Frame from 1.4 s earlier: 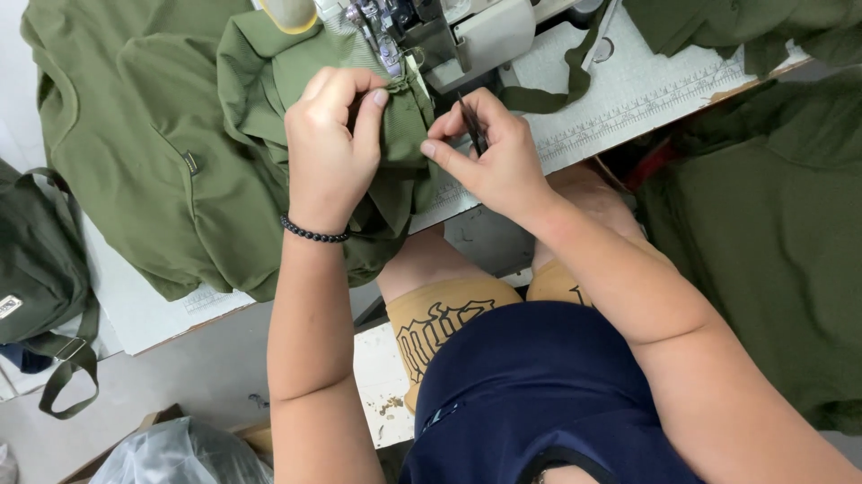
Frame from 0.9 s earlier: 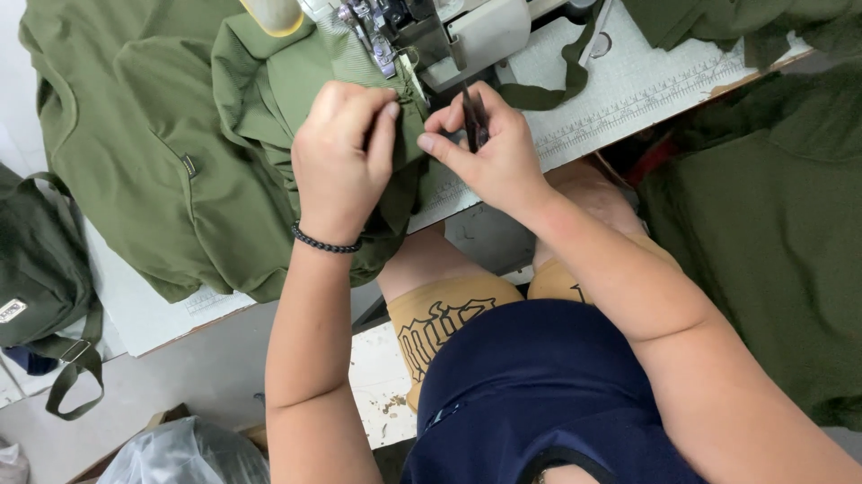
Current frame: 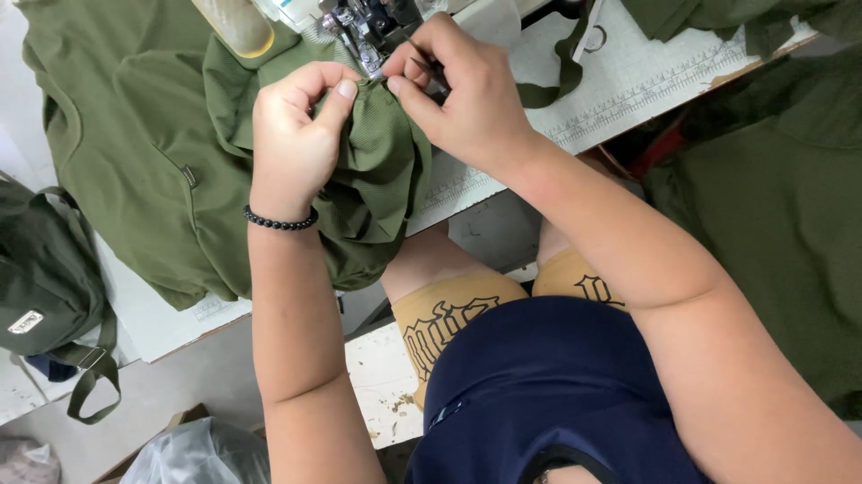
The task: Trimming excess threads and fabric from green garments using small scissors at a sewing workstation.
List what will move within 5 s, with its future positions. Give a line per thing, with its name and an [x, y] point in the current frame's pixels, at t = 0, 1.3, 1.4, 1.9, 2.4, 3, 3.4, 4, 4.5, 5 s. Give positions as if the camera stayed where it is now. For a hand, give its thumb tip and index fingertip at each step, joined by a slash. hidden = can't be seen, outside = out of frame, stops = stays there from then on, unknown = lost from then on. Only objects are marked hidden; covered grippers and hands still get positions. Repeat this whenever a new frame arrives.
small black thread scissors: [434, 79] [439, 133] [439, 136] [467, 133] [436, 75] [416, 79] [424, 46] [413, 55] [427, 64] [430, 75]
left hand: [348, 85]/[359, 86] [362, 111]/[365, 118] [363, 111]/[366, 114] [371, 89]/[361, 113] [355, 85]/[350, 112] [353, 87]/[364, 100] [363, 96]/[345, 108] [354, 95]/[359, 106] [369, 90]/[366, 85] [357, 84]/[359, 89]
right hand: [397, 74]/[410, 74] [405, 104]/[423, 117] [406, 106]/[424, 124] [417, 132]/[464, 139] [401, 77]/[430, 76] [387, 75]/[407, 71] [397, 62]/[422, 63] [389, 68]/[407, 56] [401, 63]/[408, 59] [394, 102]/[428, 77]

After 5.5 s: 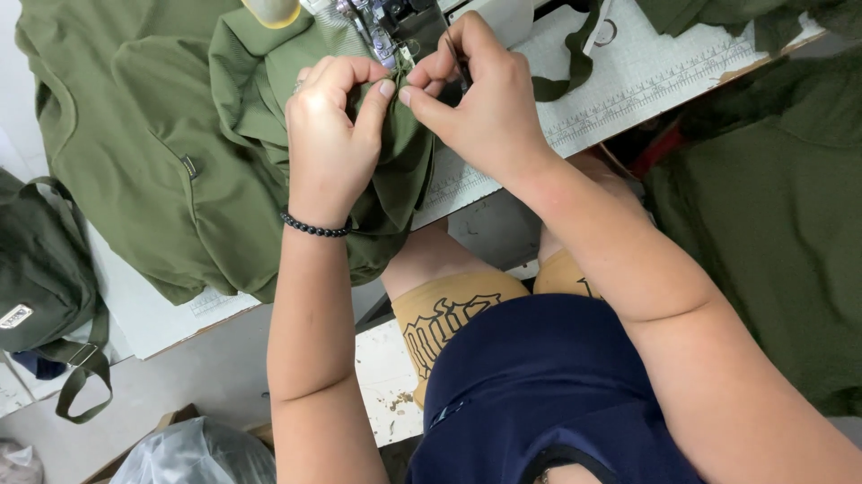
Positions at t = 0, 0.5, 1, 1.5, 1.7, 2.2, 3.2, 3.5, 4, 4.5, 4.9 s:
small black thread scissors: [459, 67] [464, 74] [458, 72] [468, 86] [467, 92] [465, 90] [460, 93] [465, 82] [464, 91] [468, 73] [466, 75]
left hand: [383, 83]/[382, 84] [381, 87]/[386, 89] [381, 88]/[389, 88] [377, 89]/[384, 93] [388, 91]/[383, 92] [369, 89]/[374, 102] [384, 82]/[371, 104] [374, 83]/[365, 103] [379, 79]/[369, 103] [407, 86]/[378, 102] [384, 90]/[374, 100]
right hand: [411, 90]/[448, 74] [417, 92]/[451, 79] [398, 93]/[453, 77] [413, 94]/[459, 86] [413, 96]/[458, 93] [415, 95]/[458, 89] [410, 89]/[451, 93] [412, 87]/[454, 87] [406, 89]/[448, 91] [411, 84]/[451, 72] [414, 90]/[452, 76]

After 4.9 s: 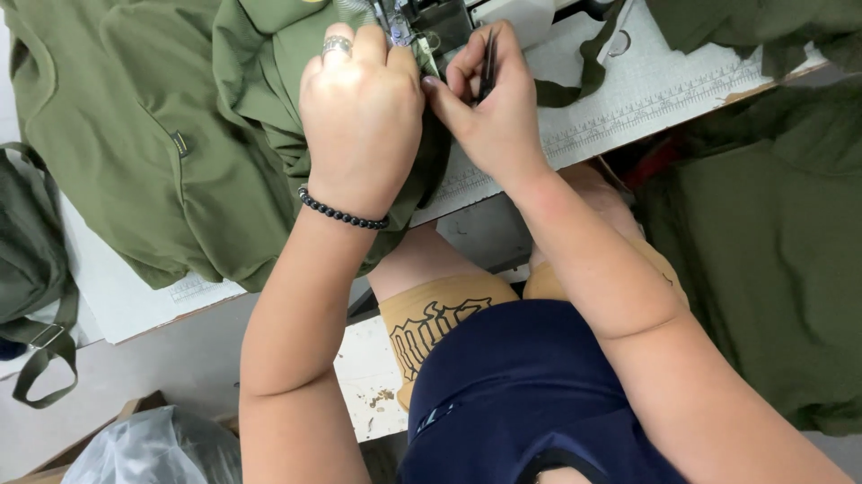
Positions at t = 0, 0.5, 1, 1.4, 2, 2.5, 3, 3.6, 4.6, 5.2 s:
small black thread scissors: [486, 70] [481, 71] [442, 83] [438, 77] [445, 83] [443, 81] [507, 72] [485, 113] [485, 128] [480, 132]
olive green garment: [240, 133] [240, 129] [238, 130] [236, 129] [238, 131] [238, 131] [243, 129] [247, 125] [250, 129] [260, 120]
left hand: [399, 78]/[388, 88] [393, 63]/[384, 81] [397, 68]/[390, 83] [398, 65]/[392, 79] [397, 68]/[394, 81] [392, 66]/[390, 80] [392, 86]/[400, 79] [397, 115]/[394, 112] [408, 104]/[394, 93] [402, 67]/[395, 86]
right hand: [431, 80]/[472, 69] [442, 80]/[468, 30] [440, 85]/[434, 54] [437, 79]/[430, 62] [435, 85]/[434, 67] [434, 83]/[439, 71] [456, 77]/[466, 77] [443, 130]/[453, 112] [436, 137]/[447, 140] [434, 134]/[437, 133]

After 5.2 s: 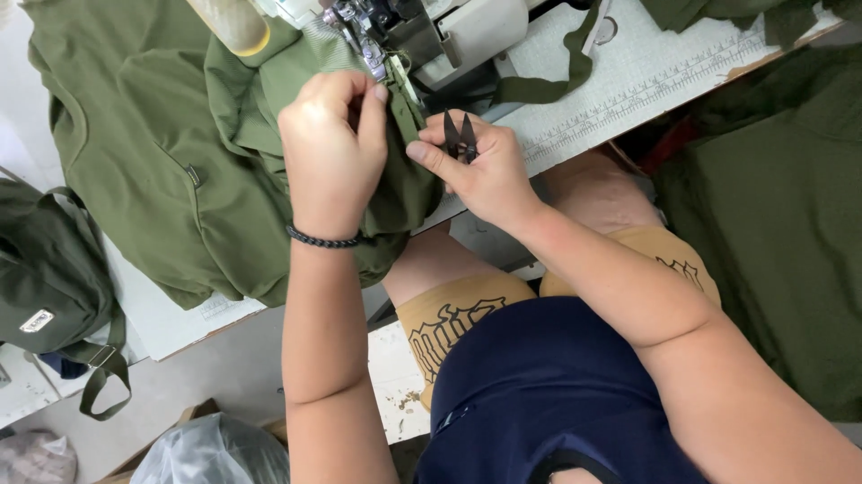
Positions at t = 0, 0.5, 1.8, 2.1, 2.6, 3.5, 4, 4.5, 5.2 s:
small black thread scissors: [461, 141] [453, 142] [452, 151] [454, 148] [452, 154] [422, 103] [429, 103] [422, 105] [468, 133]
left hand: [374, 89]/[369, 108] [369, 82]/[365, 92] [379, 102]/[375, 98] [372, 95]/[374, 105] [382, 108]/[384, 107] [361, 99]/[361, 111] [367, 97]/[364, 106] [366, 93]/[361, 102] [375, 102]/[381, 94]
right hand: [414, 148]/[419, 146] [417, 156]/[415, 131] [419, 153]/[412, 131] [417, 147]/[413, 133] [423, 151]/[411, 133] [394, 94]/[390, 80] [405, 98]/[399, 81] [420, 91]/[410, 98] [431, 130]/[437, 118]

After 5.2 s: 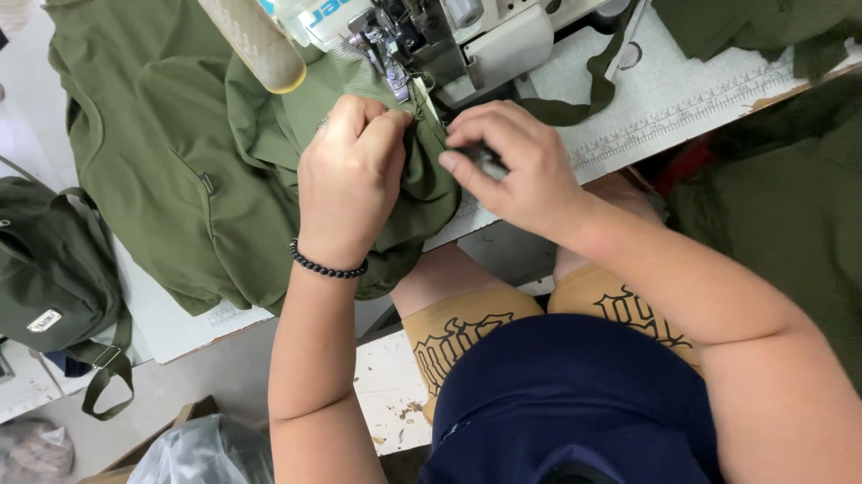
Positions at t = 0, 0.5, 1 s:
right hand: [448, 153]/[455, 142] [449, 165]/[459, 155] [442, 189]/[454, 151]

